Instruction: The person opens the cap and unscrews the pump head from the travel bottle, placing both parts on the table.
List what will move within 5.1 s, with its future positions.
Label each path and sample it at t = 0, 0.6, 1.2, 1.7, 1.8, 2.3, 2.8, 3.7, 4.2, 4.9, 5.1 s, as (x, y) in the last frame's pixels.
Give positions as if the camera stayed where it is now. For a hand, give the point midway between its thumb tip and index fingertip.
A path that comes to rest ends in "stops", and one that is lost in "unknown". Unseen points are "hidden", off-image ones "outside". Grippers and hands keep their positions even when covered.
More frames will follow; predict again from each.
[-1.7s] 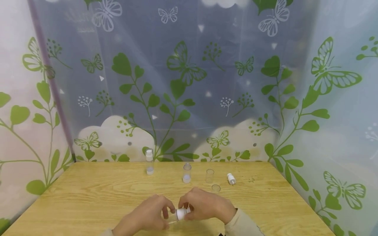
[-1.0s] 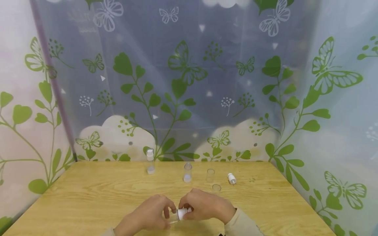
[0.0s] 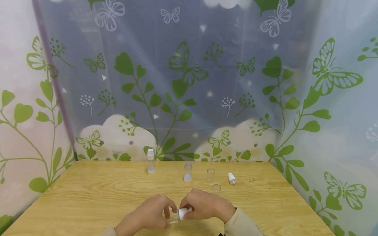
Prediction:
right hand: (183, 211) (182, 212) (183, 213) (181, 207) (181, 206) (182, 206) (182, 208) (182, 204) (181, 205) (182, 208) (182, 209)

